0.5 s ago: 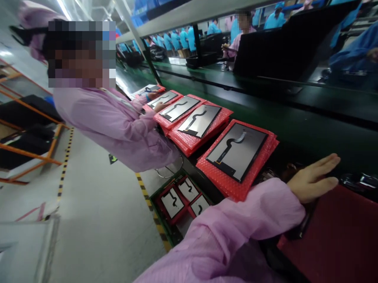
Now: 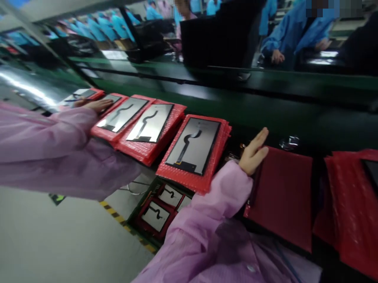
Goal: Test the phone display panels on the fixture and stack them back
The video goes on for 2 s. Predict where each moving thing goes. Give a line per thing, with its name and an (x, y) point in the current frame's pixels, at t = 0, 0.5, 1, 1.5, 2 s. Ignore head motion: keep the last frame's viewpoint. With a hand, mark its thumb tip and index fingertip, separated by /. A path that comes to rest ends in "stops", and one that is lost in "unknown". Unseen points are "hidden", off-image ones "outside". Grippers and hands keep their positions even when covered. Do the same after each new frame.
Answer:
black display panel: (255, 179) (263, 173) (269, 172) (271, 171) (276, 171)
left hand: (269, 147)/(271, 129) (270, 148)/(272, 131) (271, 148)/(274, 133) (274, 147)/(273, 130) (279, 147)/(278, 133)

